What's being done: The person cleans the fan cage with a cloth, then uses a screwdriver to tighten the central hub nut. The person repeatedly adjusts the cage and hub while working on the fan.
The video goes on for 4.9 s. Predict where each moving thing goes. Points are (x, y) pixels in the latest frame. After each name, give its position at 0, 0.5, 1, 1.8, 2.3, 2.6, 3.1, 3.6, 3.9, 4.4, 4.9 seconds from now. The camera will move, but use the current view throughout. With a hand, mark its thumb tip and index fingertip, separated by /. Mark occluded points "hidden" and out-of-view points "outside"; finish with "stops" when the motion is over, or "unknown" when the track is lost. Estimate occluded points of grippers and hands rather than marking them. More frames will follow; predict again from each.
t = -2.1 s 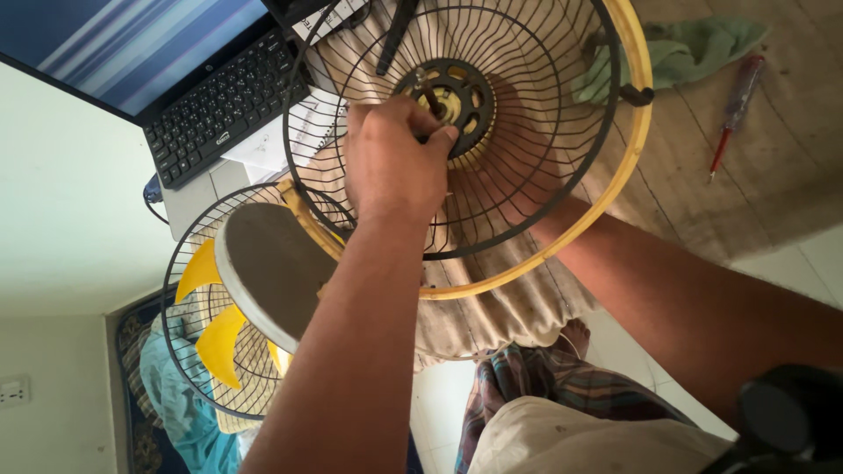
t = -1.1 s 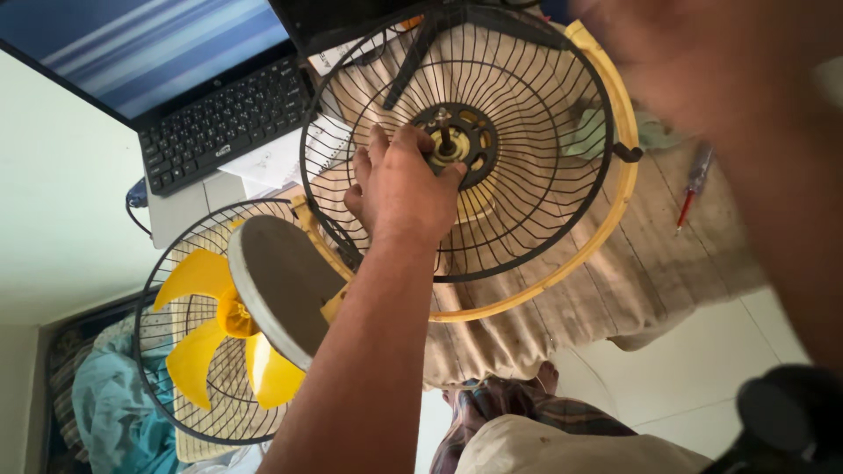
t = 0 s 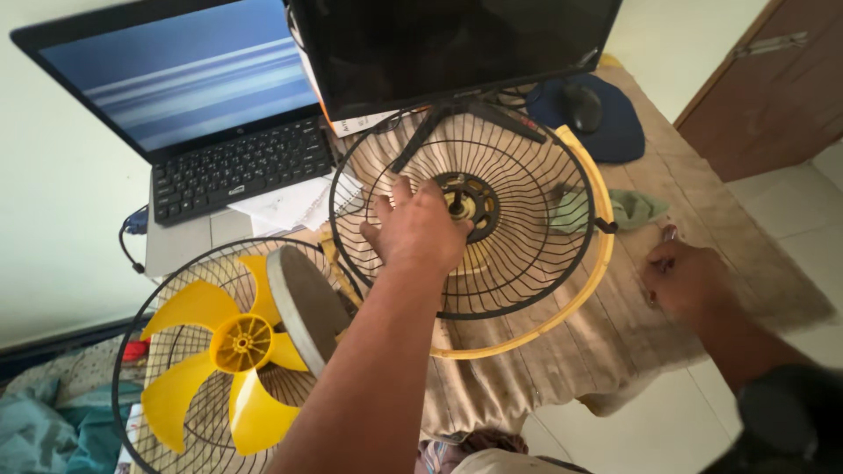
red and clear screwdriver: (666, 248) (716, 107) (535, 130) (463, 169) (503, 151) (492, 158) (487, 155) (481, 158) (479, 156) (484, 142) (491, 132)
left hand: (472, 229)/(429, 186) (470, 232)/(439, 202) (464, 229)/(436, 198) (458, 227)/(433, 195) (457, 227)/(438, 198) (458, 227)/(438, 200) (446, 221)/(450, 216) (463, 223)/(456, 219) (464, 231)/(457, 224) (494, 287)/(465, 214) (465, 240)/(466, 221)
right hand: (647, 272)/(650, 267) (729, 140)/(709, 97) (523, 150)/(525, 126) (471, 156)/(477, 158) (496, 159)/(496, 140) (486, 174)/(491, 151) (474, 173)/(492, 148) (470, 178)/(486, 152) (466, 178)/(477, 145) (472, 158)/(479, 134) (477, 147)/(484, 133)

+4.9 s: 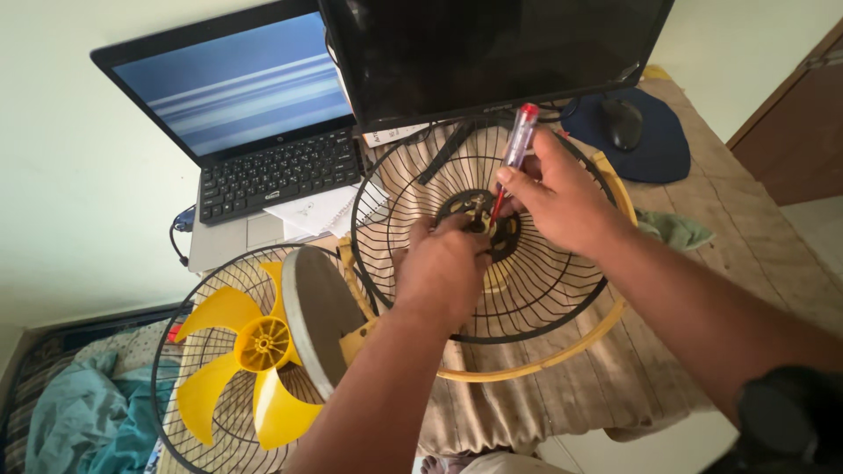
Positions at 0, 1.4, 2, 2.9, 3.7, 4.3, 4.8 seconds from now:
red and clear screwdriver: (514, 158) (487, 188) (501, 174) (504, 195) (465, 201) (467, 215) (470, 213)
black wire fan cage with yellow frame: (479, 224) (475, 230) (466, 233) (463, 229) stops
left hand: (486, 262)/(487, 242) (515, 290)/(473, 243) (529, 348)/(463, 246) (520, 334)/(460, 245) (520, 336)/(468, 235) (525, 343)/(472, 240) (524, 347)/(473, 244)
right hand: (500, 172)/(508, 158) (475, 214)/(494, 183) (485, 192)/(505, 166) (486, 210)/(503, 190) (454, 214)/(440, 152) (451, 195)/(433, 166) (453, 188)/(447, 162)

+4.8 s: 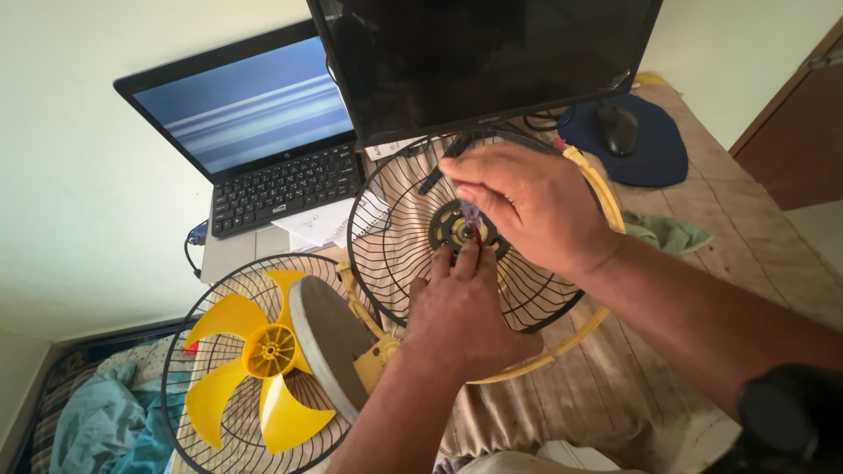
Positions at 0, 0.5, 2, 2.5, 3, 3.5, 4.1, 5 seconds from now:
red and clear screwdriver: (470, 213) (471, 206) (468, 202) (478, 200) (472, 205) (474, 193) (466, 198) (654, 224)
left hand: (531, 348)/(477, 248) (532, 346)/(478, 249) (533, 348)/(479, 251) (533, 347)/(479, 249) (533, 345)/(480, 247) (533, 345)/(481, 251) (535, 346)/(481, 248) (540, 329)/(494, 254)
right hand: (453, 190)/(446, 164) (445, 203)/(457, 177) (454, 205)/(456, 169) (460, 212)/(470, 167) (451, 223)/(454, 174) (466, 212)/(468, 160) (464, 218)/(448, 166) (651, 244)/(664, 223)

